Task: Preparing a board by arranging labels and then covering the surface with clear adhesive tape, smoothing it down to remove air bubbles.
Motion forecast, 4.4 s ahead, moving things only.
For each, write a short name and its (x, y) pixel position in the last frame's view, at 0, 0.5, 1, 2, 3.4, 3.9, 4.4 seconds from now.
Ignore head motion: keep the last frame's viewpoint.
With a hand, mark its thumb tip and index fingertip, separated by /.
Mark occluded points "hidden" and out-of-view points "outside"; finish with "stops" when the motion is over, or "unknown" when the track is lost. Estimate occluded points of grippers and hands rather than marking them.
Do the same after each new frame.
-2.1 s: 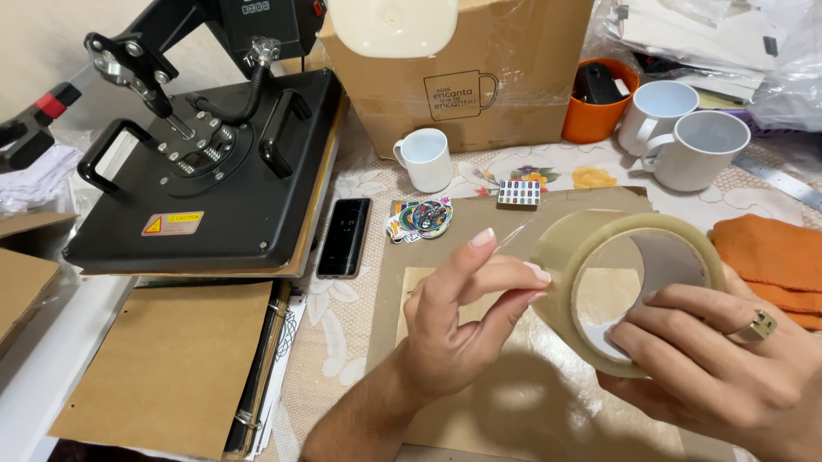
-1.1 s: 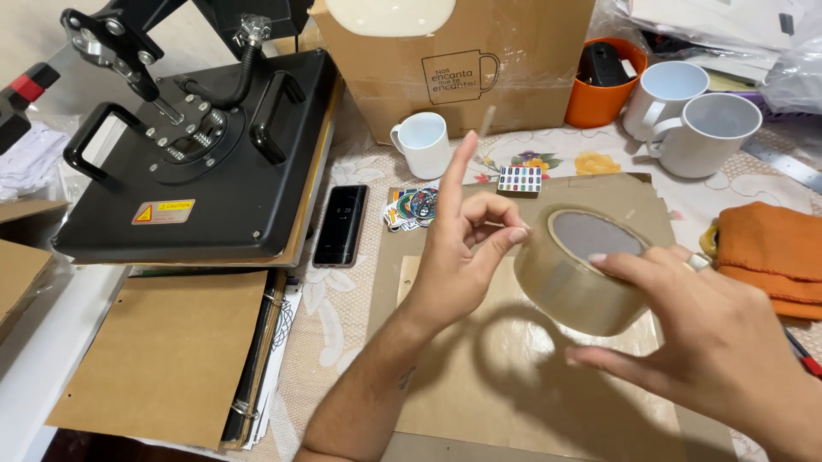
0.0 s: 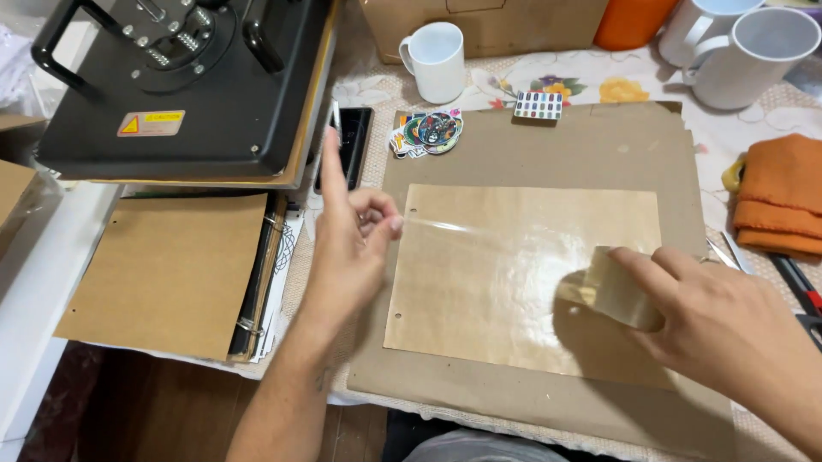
roll of clear packing tape: (627, 290) (689, 349) (758, 375) (737, 425) hidden hidden (757, 351)
small scrap of clear tape: (335, 115) (338, 150) (357, 180) (394, 212) (350, 223) (345, 246) (348, 252)
left hand: (389, 220)/(319, 131) (399, 248)/(338, 168) (397, 264)/(342, 191) (425, 289)/(389, 220) (379, 285)/(347, 216) (387, 299)/(341, 232) (385, 291)/(345, 234)
right hand: (632, 327)/(618, 260) (703, 381)/(710, 325) (807, 362)/(810, 345) (686, 386)/(675, 397) unknown

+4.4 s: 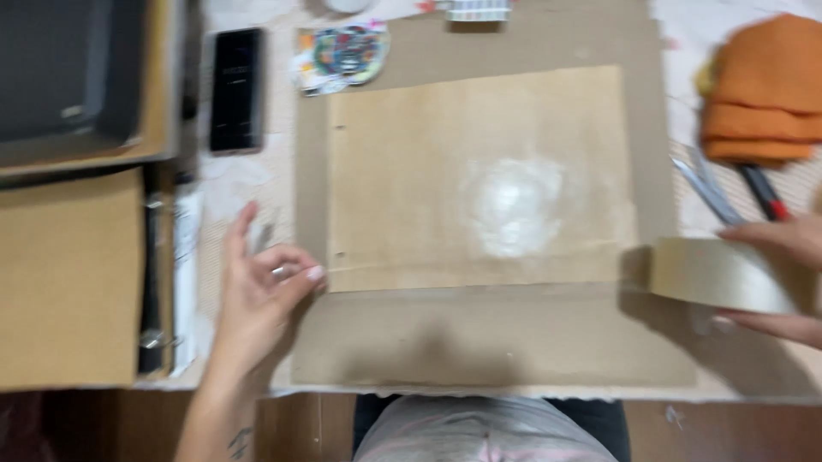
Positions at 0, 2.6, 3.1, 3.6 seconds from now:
roll of clear packing tape: (730, 275) hidden hidden (767, 271)
small scrap of clear tape: (263, 231) (237, 238) (257, 225) (270, 220)
left hand: (319, 272)/(257, 206) (291, 277)/(229, 217) (306, 270)/(248, 215) (310, 267)/(257, 212)

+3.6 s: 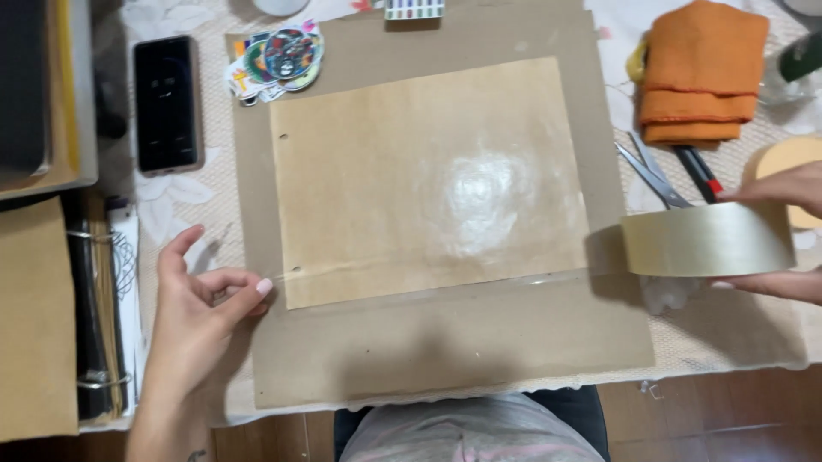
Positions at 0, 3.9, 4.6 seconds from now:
roll of clear packing tape: (709, 239) (649, 246) (644, 250)
left hand: (264, 283)/(202, 231) (438, 380)/(419, 280) (498, 357)/(532, 258)
right hand: (722, 290)/(732, 193) (657, 289)/(643, 203) (626, 298)/(618, 199)

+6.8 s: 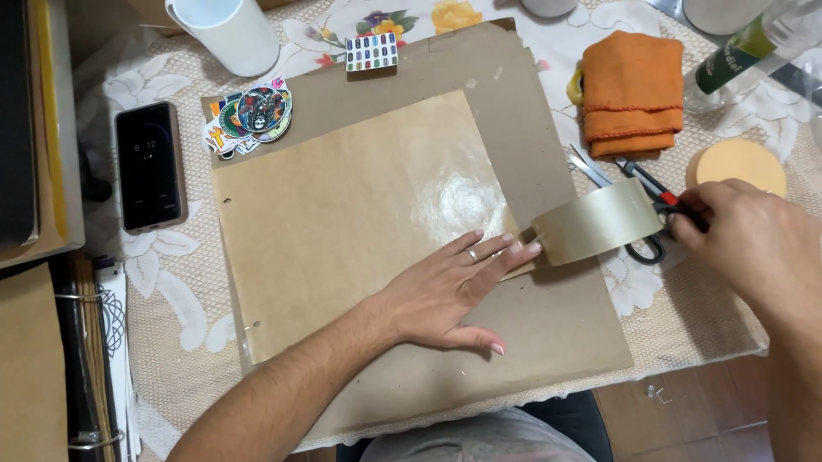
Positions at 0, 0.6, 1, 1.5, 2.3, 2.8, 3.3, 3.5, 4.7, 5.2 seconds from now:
roll of clear packing tape: (596, 222) (596, 222) (596, 222) (596, 222) (596, 222) (596, 222) (596, 222) (596, 222) (629, 163) (634, 181)
glossy brown hole-punched sheet: (366, 226) (366, 226) (366, 226) (366, 226) (366, 226) (366, 226) (366, 226) (366, 226) (366, 226) (384, 213)
black and red utility knife: (661, 195) (671, 218) (795, 232) (560, 325) (541, 291) (566, 363) (548, 293) (549, 299) (703, 171) (672, 214)
left hand: (503, 356)/(529, 252) (499, 356)/(519, 253) (503, 357)/(526, 254) (503, 360)/(523, 256) (501, 360)/(523, 255) (499, 362)/(523, 255) (500, 361)/(527, 251) (501, 360)/(525, 250) (307, 296)/(246, 234) (235, 332)/(147, 303)
right hand: (675, 221)/(686, 210) (648, 200)/(666, 201) (761, 265)/(779, 237) (598, 361)/(586, 317) (563, 327)/(551, 299) (600, 381)/(588, 358) (584, 319)/(554, 296) (572, 340)/(564, 315) (633, 206)/(682, 144) unknown

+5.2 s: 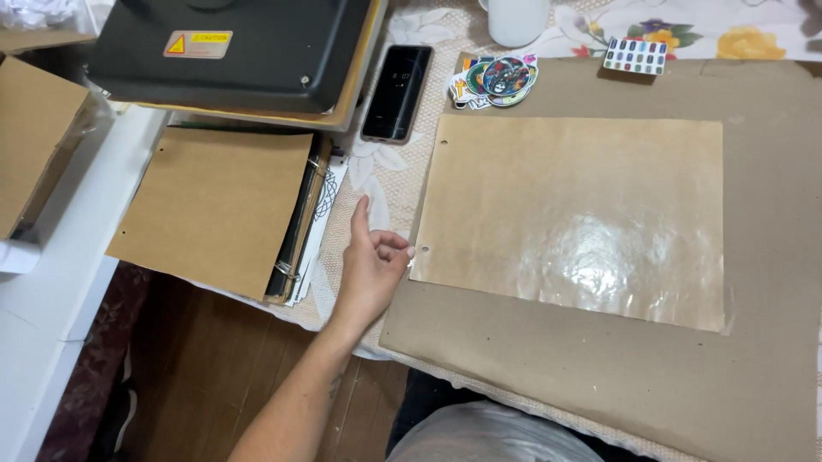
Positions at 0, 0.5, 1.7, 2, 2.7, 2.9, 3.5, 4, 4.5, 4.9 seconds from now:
glossy brown hole-punched sheet: (572, 216) (560, 214) (580, 148) (569, 124) (623, 236) (607, 242) (592, 254) stops
black and red utility knife: outside outside outside (728, 214) outside (803, 278) outside (698, 136) (588, 5) (574, 7)
small scrap of clear tape: hidden hidden outside hidden (404, 193) (406, 197) (429, 208) hidden hidden hidden
left hand: (409, 253)/(360, 200) (416, 250)/(372, 203) (481, 236)/outside (432, 257)/outside (451, 274)/(395, 200) (453, 282)/(394, 203) (426, 242)/(418, 210) (493, 52)/(503, 33) (489, 3)/outside (492, 1)/outside

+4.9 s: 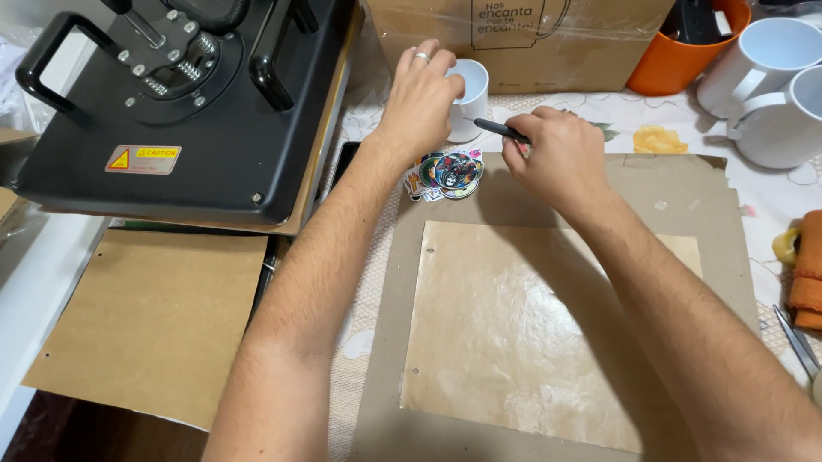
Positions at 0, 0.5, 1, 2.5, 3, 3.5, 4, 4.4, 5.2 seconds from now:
roll of clear packing tape: outside outside outside outside outside (797, 296) (695, 329) (682, 353) (672, 360)
black and red utility knife: (505, 131) (494, 116) (497, 110) (771, 257) stops
left hand: (434, 107)/(452, 99) (434, 104)/(454, 94) (441, 101)/(456, 87) (551, 451)/(575, 387) (671, 407)/(712, 339) (588, 354)/(658, 271) (569, 305)/(684, 294) (589, 312)/(659, 330) (589, 300)/(624, 298)
right hand: (512, 140)/(515, 141) (499, 119)/(507, 121) (506, 113)/(514, 125) outside outside (777, 409)/(749, 387) (736, 390)/(666, 374) (710, 377)/(661, 404) (692, 434)/(682, 406)

